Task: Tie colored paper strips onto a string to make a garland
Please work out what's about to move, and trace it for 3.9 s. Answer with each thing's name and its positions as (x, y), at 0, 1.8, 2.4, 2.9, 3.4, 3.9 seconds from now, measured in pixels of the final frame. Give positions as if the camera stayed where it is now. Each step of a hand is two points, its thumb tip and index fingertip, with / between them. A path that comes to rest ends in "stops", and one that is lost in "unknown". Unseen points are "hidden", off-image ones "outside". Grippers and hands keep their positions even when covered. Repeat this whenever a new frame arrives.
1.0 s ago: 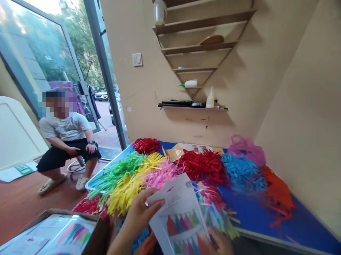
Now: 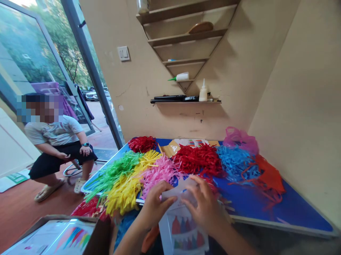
white printed packaging pouch: (182, 223) (156, 233) (144, 242) (164, 241) (163, 239) (166, 245)
left hand: (177, 196)/(173, 195) outside (128, 227)/(132, 227) (153, 220)/(151, 233) (154, 222)/(149, 226) (142, 243)/(141, 250)
right hand: (186, 195)/(187, 185) outside/(153, 206) (156, 206)/(160, 209) (161, 233)/(161, 238) outside/(160, 210) (143, 254)/(146, 230)

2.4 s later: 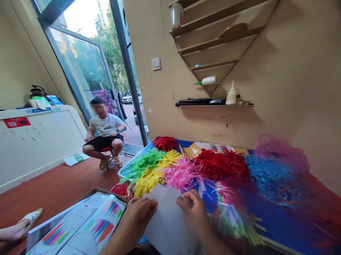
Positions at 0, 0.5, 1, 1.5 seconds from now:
white printed packaging pouch: (168, 223) (186, 227) (184, 226) (188, 231)
left hand: (157, 206)/(159, 208) (177, 207)/(174, 217) (178, 208)/(173, 211) (168, 221)/(166, 228)
right hand: (179, 197)/(182, 201) (184, 219)/(183, 224) (174, 242)/(183, 201) (167, 232)/(171, 213)

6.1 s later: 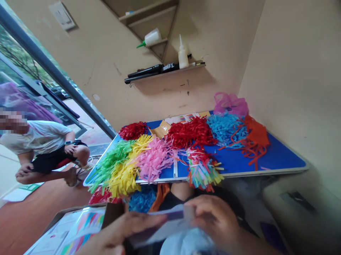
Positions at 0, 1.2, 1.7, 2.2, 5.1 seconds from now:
white printed packaging pouch: (163, 225) (204, 199) (186, 213) (173, 223) (166, 199)
right hand: (193, 221)/(196, 218) (221, 182)/(219, 181) (217, 205)/(210, 199) (210, 205)/(210, 201) (197, 189)/(193, 185)

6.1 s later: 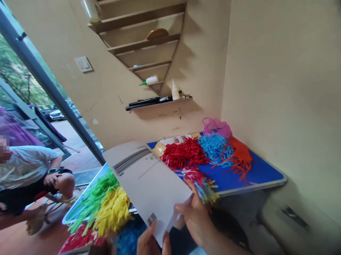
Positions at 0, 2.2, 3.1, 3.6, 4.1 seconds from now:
white printed packaging pouch: (149, 186) (179, 217) (179, 227) (179, 229) (182, 229)
right hand: (177, 206)/(186, 180) (183, 189)/(184, 193) (180, 201)/(182, 199) (179, 203)/(181, 200) (181, 202)/(178, 199)

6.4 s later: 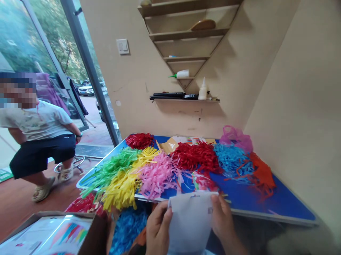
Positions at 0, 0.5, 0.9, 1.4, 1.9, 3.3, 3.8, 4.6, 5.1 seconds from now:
white printed packaging pouch: (190, 222) (190, 228) (191, 224) (194, 228) (195, 233) hidden hidden (207, 241) (202, 236)
flat tan-gold packet: (168, 146) (168, 146) (168, 146) (168, 146) (168, 146) (167, 144) (165, 126) (200, 216) (189, 215)
right hand: (213, 195)/(206, 201) (210, 201)/(206, 213) (205, 199)/(204, 211) (202, 207)/(204, 218) (197, 202)/(202, 213) (173, 142)/(175, 141) (171, 129)/(171, 130) (204, 208)/(201, 209) (194, 205)/(192, 211)

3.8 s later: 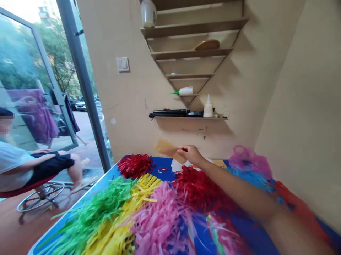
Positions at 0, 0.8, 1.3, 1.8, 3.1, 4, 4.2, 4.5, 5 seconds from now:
white printed packaging pouch: hidden hidden outside outside outside outside (209, 241) (196, 238) (188, 222)
flat tan-gold packet: (170, 150) outside outside outside outside (153, 220) (162, 212) (167, 212) (166, 210)
multicolored paper tassel bundle: (225, 235) (225, 235) (225, 235) (225, 235) (225, 235) (225, 235) (225, 235) (225, 235) (228, 251)
right hand: (178, 154)/(177, 155) outside outside outside outside outside outside outside outside/(227, 233)

